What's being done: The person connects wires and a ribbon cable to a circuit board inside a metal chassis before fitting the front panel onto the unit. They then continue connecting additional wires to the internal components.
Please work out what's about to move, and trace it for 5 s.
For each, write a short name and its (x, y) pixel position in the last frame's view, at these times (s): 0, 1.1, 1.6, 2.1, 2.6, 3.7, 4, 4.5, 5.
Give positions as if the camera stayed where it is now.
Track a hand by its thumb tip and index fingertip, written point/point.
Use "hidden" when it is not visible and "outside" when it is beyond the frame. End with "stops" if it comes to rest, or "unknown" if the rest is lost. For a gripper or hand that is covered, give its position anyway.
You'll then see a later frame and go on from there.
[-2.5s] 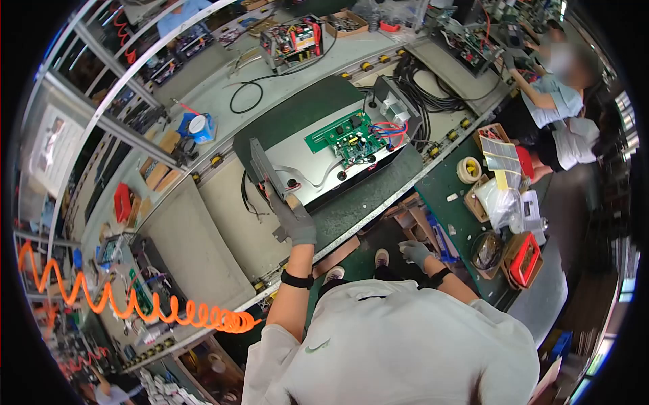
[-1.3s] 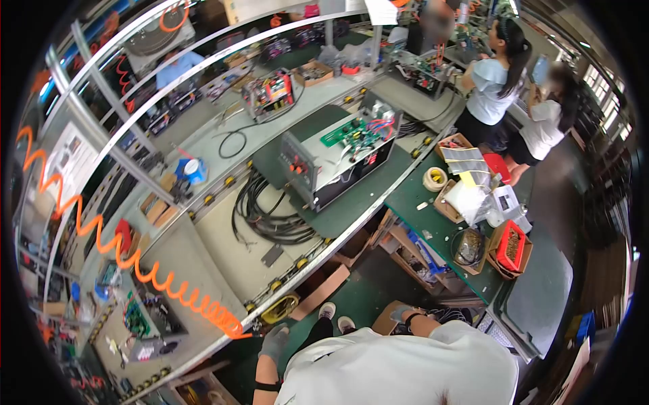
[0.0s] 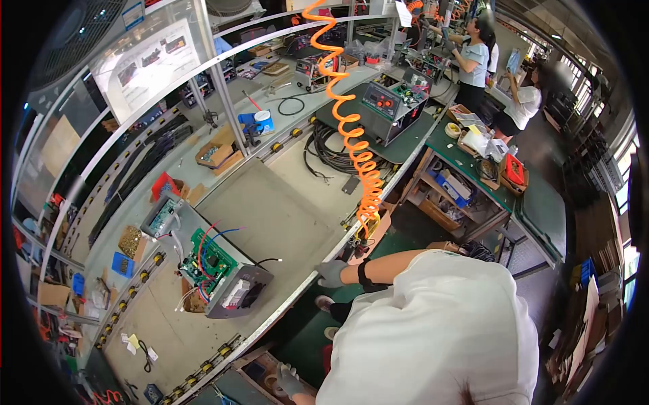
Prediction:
left hand: (283, 368)/(281, 364) (240, 304)/(245, 307) (171, 265)/(170, 264) (181, 265)/(181, 268) (187, 276)/(187, 275) (193, 262)/(196, 267) stops
right hand: (320, 282)/(315, 270) (271, 269)/(265, 264) (229, 209)/(229, 202) (176, 234)/(184, 236) (204, 243)/(216, 240) (198, 254)/(199, 250) (198, 255)/(199, 252) (199, 253)/(200, 251) (203, 250)/(200, 250)

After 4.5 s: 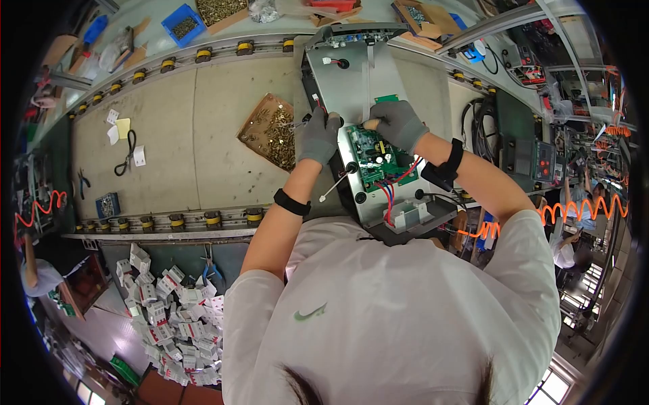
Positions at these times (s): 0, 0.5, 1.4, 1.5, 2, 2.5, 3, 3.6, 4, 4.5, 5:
grey flat ribbon cable: (366, 89) (361, 88) (365, 84) (364, 84) (367, 80) (373, 80) (371, 81) (372, 81) (382, 88) (387, 89) (384, 94)
left hand: (335, 114)/(327, 118) (336, 115)/(329, 117) (336, 116)/(331, 116) (336, 117)/(332, 118) (338, 114)/(332, 115) (337, 114)/(331, 112) (337, 114)/(333, 114) (335, 115)/(327, 114) (371, 136)/(357, 128) (364, 137)/(362, 121) (361, 136)/(356, 122)
right hand: (371, 126)/(370, 122) (375, 126)/(372, 122) (369, 125)/(373, 121) (369, 126)/(373, 122) (371, 113)/(369, 115) (374, 114)/(372, 116) (374, 124)/(374, 117) (374, 118)/(373, 117) (372, 124)/(372, 127) (379, 127)/(382, 125) (382, 128)/(377, 128)

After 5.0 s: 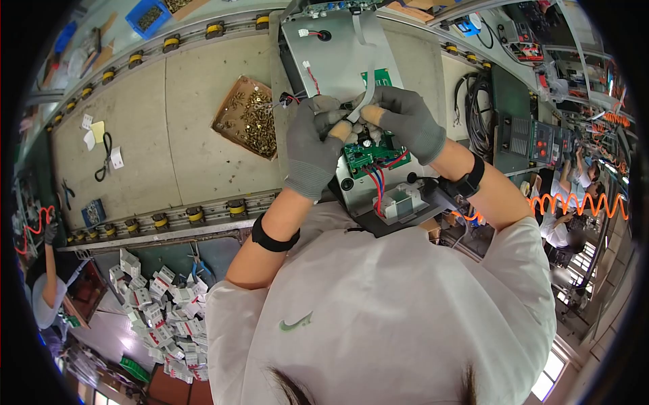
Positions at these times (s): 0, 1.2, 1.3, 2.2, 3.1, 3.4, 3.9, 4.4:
welder chassis with circuit board and loose wires: (357, 122) (354, 121) (354, 121) (356, 119) (357, 109) stops
grey flat ribbon cable: (369, 71) (370, 63) (370, 64) (371, 57) (369, 43) stops
left hand: (343, 122)/(337, 106) (329, 115)/(331, 105) (330, 115)/(331, 103) (335, 114)/(333, 101) (294, 63)/(283, 51) (314, 35)/(301, 27) (296, 30)/(292, 1) (295, 29)/outside
right hand: (367, 111)/(361, 110) (352, 105)/(350, 96) (352, 104)/(350, 96) (360, 102)/(359, 95) (317, 41)/(314, 33) (315, 48)/(311, 41) (322, 23)/(315, 28) (319, 21)/(317, 27)

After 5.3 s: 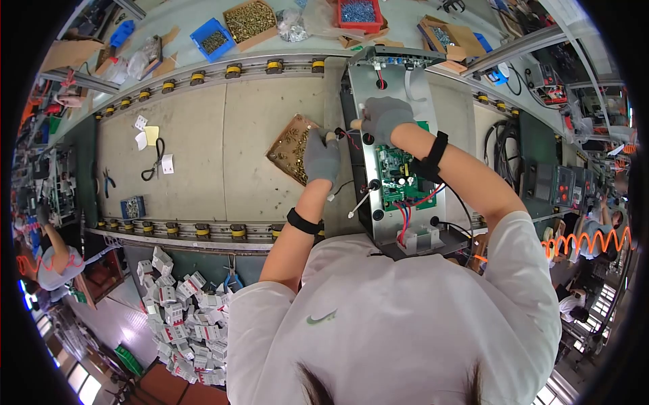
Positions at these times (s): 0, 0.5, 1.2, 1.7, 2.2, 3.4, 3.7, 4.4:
welder chassis with circuit board and loose wires: (396, 157) (398, 159) (412, 166) (417, 169) (425, 173) (425, 174) (424, 174) (414, 164)
grey flat ribbon cable: (410, 89) (410, 89) (410, 89) (410, 89) (410, 89) (410, 89) (402, 133) (403, 131)
left hand: (330, 137)/(324, 134) (352, 150)/(348, 146) (370, 168)/(361, 159) (390, 183)/(392, 172) (395, 178)/(403, 168) (389, 181)/(389, 174) (390, 164)/(389, 158) (397, 164)/(397, 151)
right hand: (363, 124)/(376, 118) (420, 145)/(419, 126) (461, 235)/(466, 236) (427, 224)/(420, 216) (416, 220)/(417, 217) (402, 200)/(406, 200) (401, 209)/(406, 210) (412, 168)/(409, 155)

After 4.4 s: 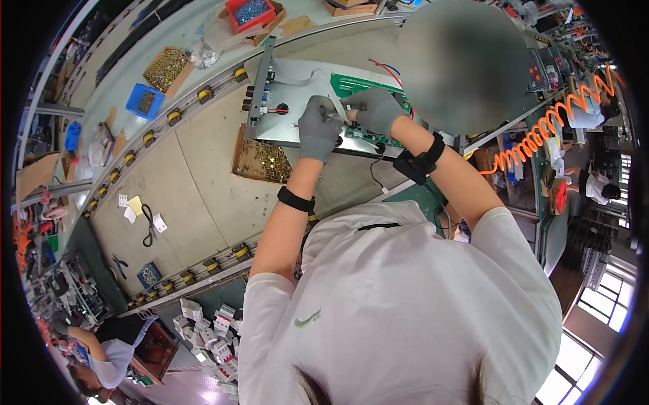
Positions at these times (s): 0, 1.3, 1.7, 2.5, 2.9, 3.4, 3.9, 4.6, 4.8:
welder chassis with circuit board and loose wires: (350, 109) (346, 118) (341, 113) (345, 117) (333, 119) (325, 112) (323, 105) (322, 104) (327, 103)
grey flat ribbon cable: (322, 86) (306, 97) (302, 99) (299, 101) (294, 105) (297, 105) (314, 111) (316, 117) (323, 117)
left hand: (337, 119)/(330, 107) (343, 115)/(344, 113) (349, 116)/(344, 111) (346, 114)/(340, 108) (337, 117)/(333, 108) (339, 123)/(338, 115) (342, 125)/(340, 125) (339, 129)/(339, 117) (342, 130)/(341, 117)
right hand: (350, 115)/(343, 104) (352, 106)/(341, 102) (363, 95)/(350, 92) (358, 114)/(358, 105) (354, 109)/(353, 104) (353, 109)/(349, 105) (353, 107)/(350, 104) (351, 107)/(350, 103) (358, 106)/(358, 103)

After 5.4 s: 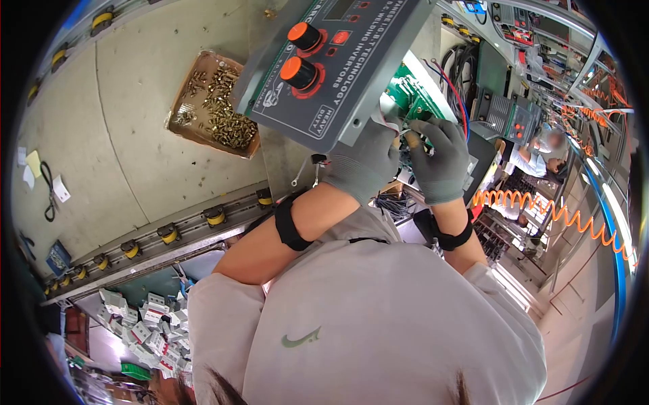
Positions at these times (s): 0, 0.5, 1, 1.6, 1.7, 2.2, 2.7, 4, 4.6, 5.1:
welder chassis with circuit board and loose wires: (370, 99) (368, 101) (367, 101) (363, 105) (363, 104) (363, 106) (386, 98) (378, 129) (385, 125) (384, 128)
grey flat ribbon cable: (383, 119) (382, 123) (380, 125) (371, 124) (371, 124) (374, 127) (378, 74) (377, 93) stops
left hand: (393, 138)/(386, 137) (393, 140)/(384, 141) (389, 142)/(384, 141) (385, 147)/(385, 141) (387, 143)/(390, 133) (392, 142)/(394, 129) (388, 120)/(395, 109) (376, 165)/(375, 156) stops
right hand: (415, 134)/(418, 126) (411, 131)/(415, 124) (412, 134)/(416, 126) (411, 135)/(414, 127) (414, 135)/(416, 126) (411, 130)/(412, 120) (418, 125)/(423, 116) (414, 109)/(405, 99) (410, 118)/(407, 112) (414, 117)/(407, 106)

